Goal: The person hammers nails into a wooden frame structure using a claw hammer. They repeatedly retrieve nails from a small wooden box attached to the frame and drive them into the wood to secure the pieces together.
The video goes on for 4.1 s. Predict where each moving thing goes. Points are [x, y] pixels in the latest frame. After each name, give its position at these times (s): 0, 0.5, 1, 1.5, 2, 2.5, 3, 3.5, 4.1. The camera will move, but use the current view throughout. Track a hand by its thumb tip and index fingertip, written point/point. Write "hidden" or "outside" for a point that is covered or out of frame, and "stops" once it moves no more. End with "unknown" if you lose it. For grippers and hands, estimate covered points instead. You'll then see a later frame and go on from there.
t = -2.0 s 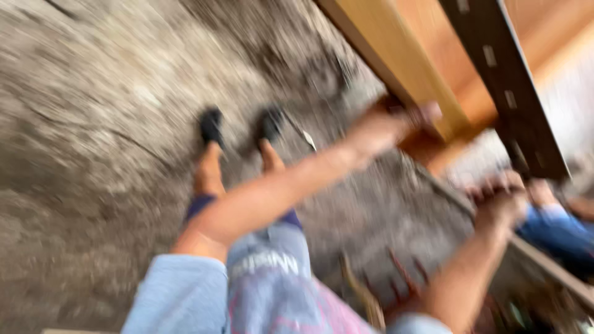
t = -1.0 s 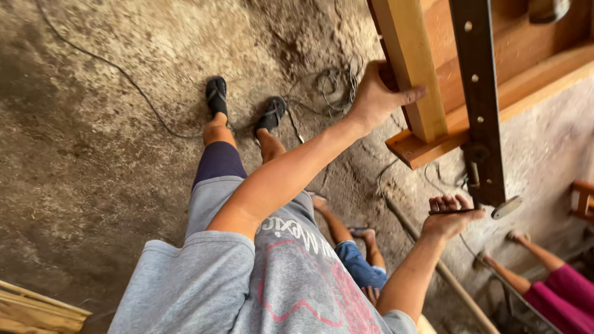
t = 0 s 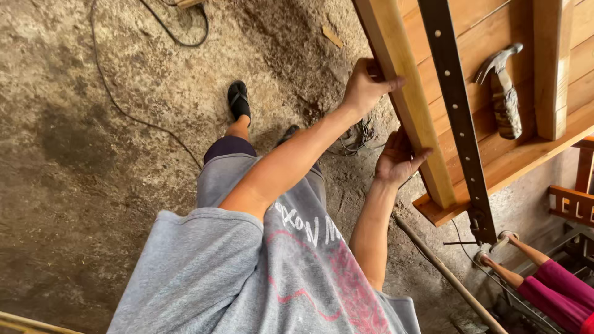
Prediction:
long metal bar clamp: [449, 83] [449, 83] [449, 83] [449, 83] [449, 83] [449, 83] [449, 83] [331, 30] [343, 17]
left hand: [406, 81]/[401, 73] [388, 17]/[381, 14] outside outside outside [424, 145]/[437, 144] [447, 176]/[463, 170] [448, 166]/[446, 165] [448, 162]/[446, 161]
right hand: [433, 152]/[422, 130] [431, 154]/[416, 129] [433, 152]/[419, 126] [433, 150]/[416, 128] [401, 167]/[383, 152] [415, 267]/[406, 254] [453, 247]/[448, 245] [471, 237]/[447, 232] [474, 234]/[454, 239]

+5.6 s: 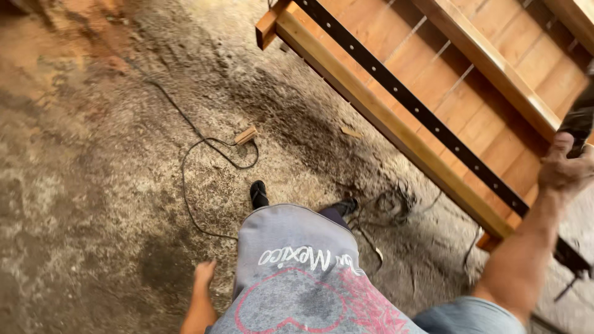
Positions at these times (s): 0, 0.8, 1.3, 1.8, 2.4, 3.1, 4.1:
claw hammer with wrapped handle: [580, 116] [328, 329] outside outside outside outside outside
left hand: [221, 251]/[217, 260] [337, 184]/[337, 172] [465, 279]/[460, 274] [537, 299]/[529, 293] [559, 276]/[551, 281] [548, 264]/[537, 267] outside
right hand: [554, 145]/[556, 148] [326, 317]/[317, 324] outside outside [591, 303]/[592, 306] outside outside

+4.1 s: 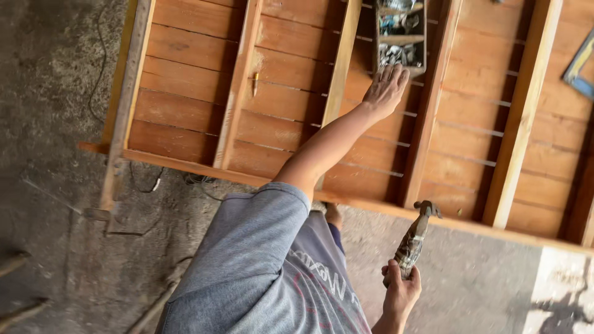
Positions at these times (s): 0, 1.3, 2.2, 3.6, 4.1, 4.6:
claw hammer with wrapped handle: [411, 243] [458, 160] [453, 161] [454, 159] [453, 163] [455, 167]
wooden compartment box for nails: [401, 33] [391, 106] [388, 141] stops
left hand: [393, 88]/[403, 66] [373, 179]/[378, 171] [362, 108]/[359, 108] unknown
right hand: [392, 259]/[396, 261] [446, 182]/[466, 177] [441, 181]/[459, 177] stops

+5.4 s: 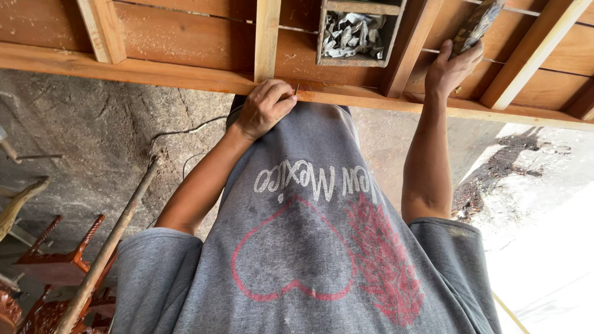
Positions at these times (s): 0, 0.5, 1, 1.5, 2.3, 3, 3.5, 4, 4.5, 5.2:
claw hammer with wrapped handle: [479, 23] [479, 24] [482, 20] [488, 10] [491, 6] [486, 7] [485, 12] [484, 14] [485, 14] [480, 19]
small bunch of nails: [295, 91] [304, 88] hidden hidden hidden [335, 40] hidden hidden hidden hidden

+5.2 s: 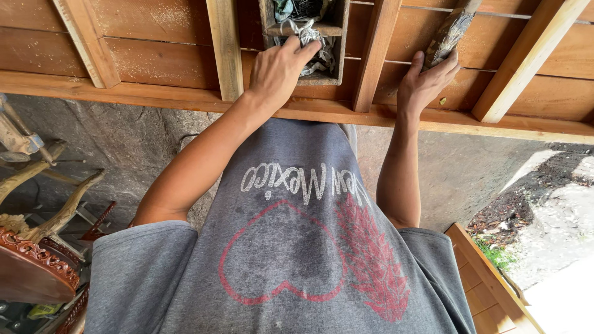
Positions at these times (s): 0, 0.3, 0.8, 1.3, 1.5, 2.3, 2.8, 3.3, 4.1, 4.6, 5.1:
claw hammer with wrapped handle: [454, 26] [452, 31] [451, 30] [452, 32] [451, 30] [464, 14] [450, 13] stops
small bunch of nails: hidden hidden hidden hidden hidden hidden hidden [241, 80] [269, 47] [229, 64] [217, 90]
left hand: [297, 49]/[306, 42] [295, 48]/[305, 47] [273, 52]/[275, 53] [279, 47]/[275, 47] [283, 51]/[279, 48] [298, 16]/outside [276, 61]/[273, 47] [239, 61]/[245, 51] [263, 29]/[267, 22] [220, 46]/[219, 34] [207, 67]/[211, 62]
right hand: [420, 51]/[454, 47] [421, 51]/[454, 48] [420, 51]/[455, 48] [420, 52]/[455, 47] [420, 52]/[455, 47] [429, 52]/[468, 38] [299, 62]/[303, 61] [288, 61]/[291, 58] [314, 17]/[313, 2] outside outside

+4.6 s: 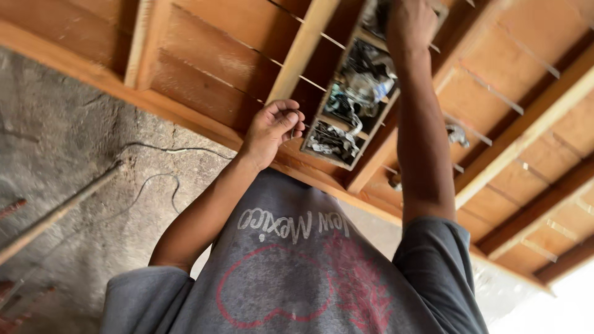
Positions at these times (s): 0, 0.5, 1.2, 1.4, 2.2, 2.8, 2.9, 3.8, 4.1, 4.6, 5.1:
small bunch of nails: [293, 130] [261, 139] [263, 126] [252, 123] [262, 139] [334, 133] [337, 133] [281, 118] [272, 122] hidden hidden
thin metal nails: hidden hidden [340, 144] [326, 151] [320, 164] [357, 159] [360, 159] hidden hidden hidden hidden
left hand: [295, 116]/[296, 107] [263, 120]/[268, 117] [255, 113]/[257, 107] [246, 114]/[249, 105] [260, 129]/[262, 118] [333, 138]/[336, 127] [336, 139]/[341, 128] [286, 121]/[292, 116] [275, 123]/[280, 119] [288, 117]/[293, 116] [278, 117]/[284, 121]
right hand: [405, 3]/[401, 6] [418, 34]/[418, 35] [351, 125]/[347, 121] [334, 135]/[331, 132] [328, 154]/[329, 146] [357, 163]/[363, 151] [362, 163]/[365, 155] [373, 55]/[367, 55] [372, 56]/[366, 75] [396, 51]/[397, 52] [395, 68]/[391, 75]

